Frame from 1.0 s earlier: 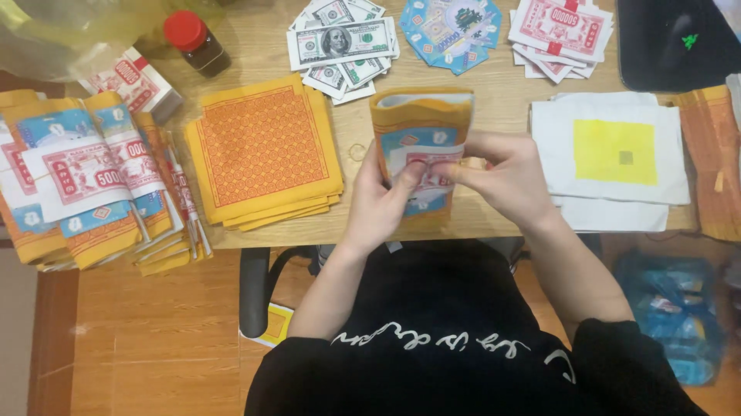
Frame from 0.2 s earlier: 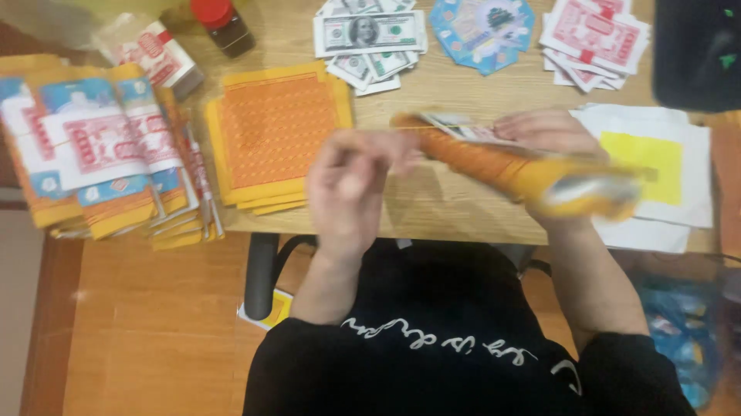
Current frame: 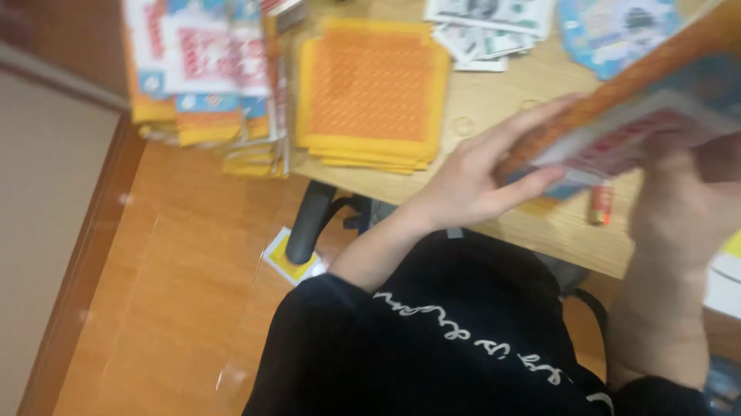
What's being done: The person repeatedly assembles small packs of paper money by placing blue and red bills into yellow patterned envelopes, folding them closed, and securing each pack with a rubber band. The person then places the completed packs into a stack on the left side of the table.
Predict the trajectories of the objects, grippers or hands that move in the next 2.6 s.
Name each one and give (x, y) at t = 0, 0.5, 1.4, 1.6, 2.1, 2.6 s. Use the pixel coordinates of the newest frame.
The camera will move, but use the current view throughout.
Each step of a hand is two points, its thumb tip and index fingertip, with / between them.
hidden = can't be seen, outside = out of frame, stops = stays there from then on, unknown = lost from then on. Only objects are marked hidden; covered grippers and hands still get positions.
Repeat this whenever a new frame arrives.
folded yellow paper pack with blue and red bills: (625, 121) (315, 80) (159, 31) (159, 31) (159, 31) hidden
left hand: (555, 172)/(564, 95) (278, 80)/(265, 44) unknown
right hand: (662, 128)/(683, 95) (657, 137)/(643, 96) outside (717, 166)/(704, 156) outside (728, 272)/(720, 208)

